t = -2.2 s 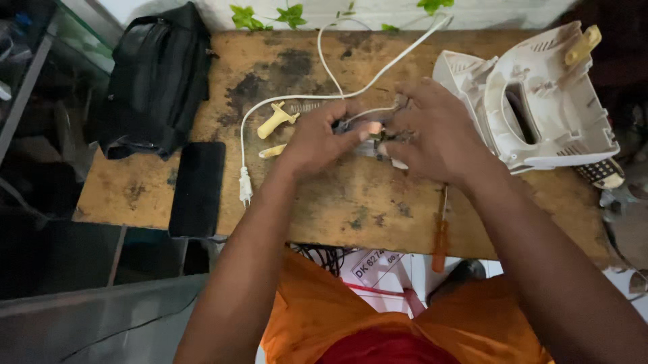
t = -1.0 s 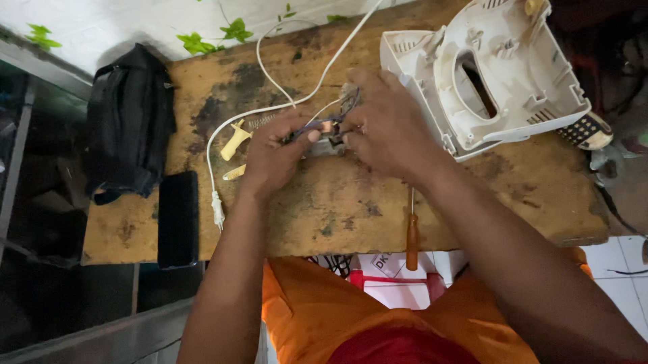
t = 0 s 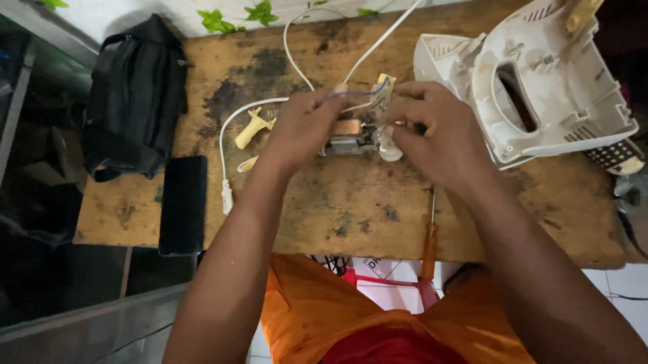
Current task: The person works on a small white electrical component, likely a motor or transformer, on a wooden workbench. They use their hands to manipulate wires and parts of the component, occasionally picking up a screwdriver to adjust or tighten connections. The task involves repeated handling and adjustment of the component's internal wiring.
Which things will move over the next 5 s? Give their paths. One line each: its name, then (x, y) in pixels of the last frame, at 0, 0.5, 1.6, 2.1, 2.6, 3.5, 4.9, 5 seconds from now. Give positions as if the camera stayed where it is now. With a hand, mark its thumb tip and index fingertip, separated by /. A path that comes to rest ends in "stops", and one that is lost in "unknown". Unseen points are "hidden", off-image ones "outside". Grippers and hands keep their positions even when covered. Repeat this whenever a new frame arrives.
left hand: (363, 93)/(366, 106) (335, 111)/(345, 99) (350, 114)/(356, 123) (355, 117)/(359, 119) (360, 117)/(366, 112) (355, 107)/(353, 122) stops
right hand: (389, 130)/(384, 121) (374, 127)/(372, 124) (369, 107)/(372, 102) (376, 119)/(371, 111) (373, 116)/(387, 111) (375, 117)/(381, 110) (372, 111)/(379, 112) (373, 110)/(384, 112)

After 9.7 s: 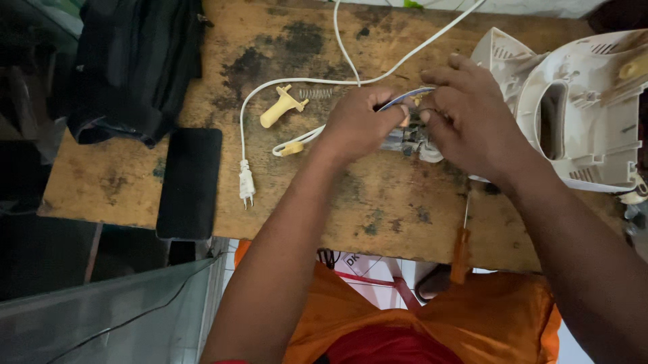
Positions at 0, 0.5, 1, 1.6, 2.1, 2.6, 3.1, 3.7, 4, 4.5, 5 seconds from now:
small electric motor assembly with wires: (409, 134) (410, 133) (410, 133) (410, 133) (410, 133) (409, 132) (414, 131) (415, 126) (414, 129) (418, 123) (418, 113)
left hand: (404, 109)/(408, 121) (410, 103)/(403, 125) (407, 108)/(411, 115) (407, 106)/(406, 119) (408, 106)/(402, 122) (392, 124)/(398, 90) (404, 119)/(405, 71) (426, 133)/(410, 63) (419, 133)/(413, 69) (421, 124)/(414, 59) (428, 98)/(414, 53)
right hand: (424, 112)/(422, 114) (423, 122)/(422, 114) (421, 114)/(418, 110) (421, 111)/(424, 112) (420, 113)/(420, 112) (420, 109)/(419, 96) (445, 100)/(433, 99) (445, 151)/(448, 134) (451, 155)/(451, 137) (482, 155)/(479, 137) (425, 255)/(445, 224)

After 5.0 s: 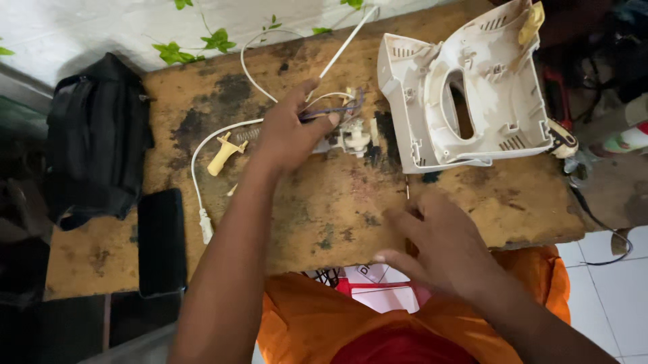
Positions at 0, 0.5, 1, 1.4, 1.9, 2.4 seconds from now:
small electric motor assembly with wires: (335, 131) (333, 126) (332, 124) (339, 130) (340, 146) (347, 150)
left hand: (334, 119)/(318, 81) (324, 109)/(326, 95) (324, 109)/(313, 84) (328, 121)/(321, 92) (335, 146)/(326, 110) (342, 162)/(338, 116)
right hand: (380, 258)/(395, 224) (400, 267)/(406, 215) (409, 244)/(406, 217) (398, 218)/(401, 204) (408, 169)/(403, 161) (406, 151)/(405, 138)

